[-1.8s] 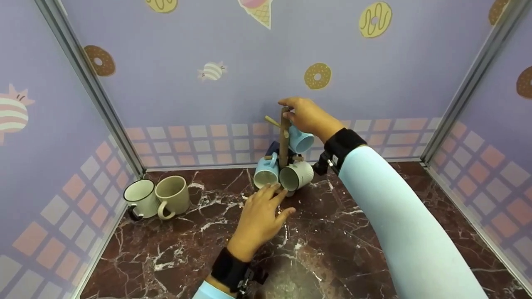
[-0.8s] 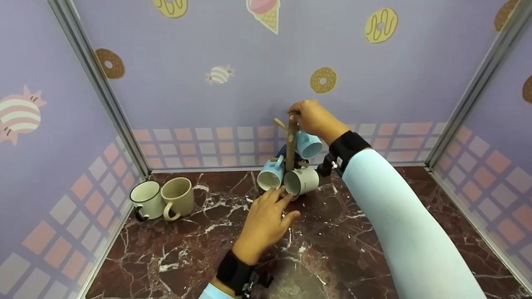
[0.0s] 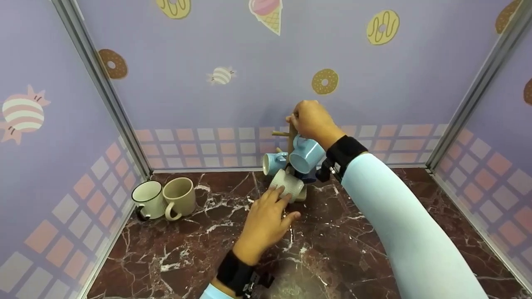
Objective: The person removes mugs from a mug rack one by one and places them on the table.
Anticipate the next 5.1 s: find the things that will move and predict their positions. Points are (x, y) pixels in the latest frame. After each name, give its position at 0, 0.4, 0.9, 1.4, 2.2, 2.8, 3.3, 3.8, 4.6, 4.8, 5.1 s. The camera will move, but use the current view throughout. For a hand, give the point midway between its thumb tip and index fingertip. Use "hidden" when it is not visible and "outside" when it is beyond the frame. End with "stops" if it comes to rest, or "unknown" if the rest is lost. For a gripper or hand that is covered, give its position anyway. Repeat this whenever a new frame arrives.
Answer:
wooden mug rack: (292, 146) (293, 143) (293, 142) (296, 140) (328, 147) stops
light blue mug with white interior: (306, 154) (301, 158) (295, 158) (295, 158) (295, 157) (295, 157) (295, 156) (295, 157) (300, 166) (303, 172) (306, 180)
dark blue mug: (308, 175) (305, 179) (301, 181) (304, 180) (336, 178) stops
light blue mug: (274, 164) (279, 156) hidden hidden hidden hidden hidden hidden hidden hidden (294, 155)
white mug with black handle: (287, 184) (277, 178) (275, 176) (277, 176) (292, 177) stops
left hand: (293, 200) (292, 199) (290, 200) (291, 201) (273, 181) (278, 158) (283, 159) (284, 160) (286, 173) (287, 179) (288, 185)
right hand: (288, 116) (287, 120) (286, 118) (287, 118) (311, 124) (310, 146) (303, 148) (301, 149) (307, 158) (309, 165) (310, 171)

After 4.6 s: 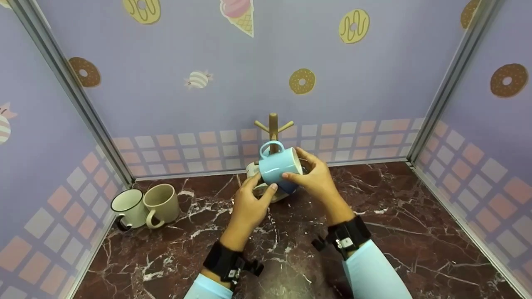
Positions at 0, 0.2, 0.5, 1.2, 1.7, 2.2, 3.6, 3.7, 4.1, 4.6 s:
light blue mug with white interior: (279, 166) (282, 172) (286, 179) (289, 189) (284, 204) (285, 206) (243, 188) (234, 186) (204, 188) (195, 197)
left hand: (266, 174) (267, 180) (268, 186) (252, 184) (260, 195) (262, 203) (228, 190) (219, 188) (195, 193) (190, 200)
right hand: (287, 158) (289, 164) (290, 170) (288, 181) (282, 197) (282, 200) (272, 194) (267, 198) (250, 218) (244, 229)

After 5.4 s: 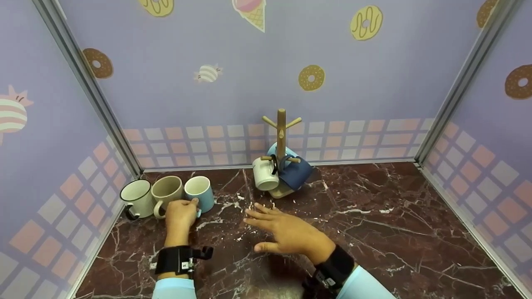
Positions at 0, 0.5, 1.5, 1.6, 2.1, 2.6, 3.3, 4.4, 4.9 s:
dark blue mug: (296, 174) (296, 174) (296, 174) (296, 174) (296, 174) (296, 174) (296, 174) (292, 173) (281, 181)
light blue mug: (279, 152) (279, 152) (279, 152) (279, 152) (279, 152) (279, 152) (279, 152) (285, 152) (295, 160)
left hand: (195, 200) (194, 195) (245, 176) (250, 178) (272, 188) (269, 186) (273, 189) (272, 193) (272, 195)
right hand: (246, 230) (246, 227) (281, 188) (285, 186) (296, 178) (294, 143) (279, 108) (276, 111) (274, 115)

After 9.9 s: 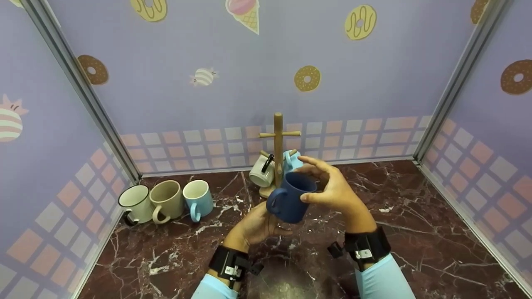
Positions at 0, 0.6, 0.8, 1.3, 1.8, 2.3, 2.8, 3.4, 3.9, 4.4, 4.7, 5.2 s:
dark blue mug: (292, 198) (286, 192) (281, 187) (277, 178) (276, 175) (330, 157) (373, 168) (393, 178) (402, 179) (405, 178) stops
left hand: (286, 193) (278, 193) (278, 189) (272, 182) (269, 180) (286, 186) (321, 217) unknown
right hand: (296, 173) (295, 170) (292, 171) (292, 181) (292, 183) (340, 166) (379, 172) (397, 181) (407, 183) (418, 182) (408, 171) (369, 164)

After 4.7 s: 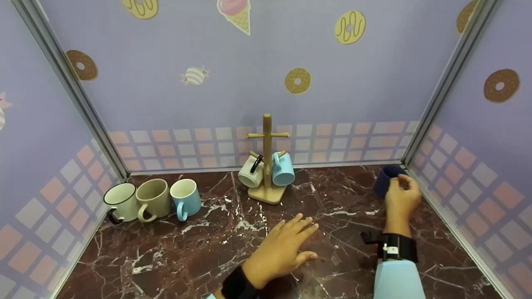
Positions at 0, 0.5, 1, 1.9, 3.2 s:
left hand: (315, 236) (307, 228) (268, 198) (245, 185) (246, 188)
right hand: (393, 175) (356, 167) (333, 164) (309, 166) (261, 115)

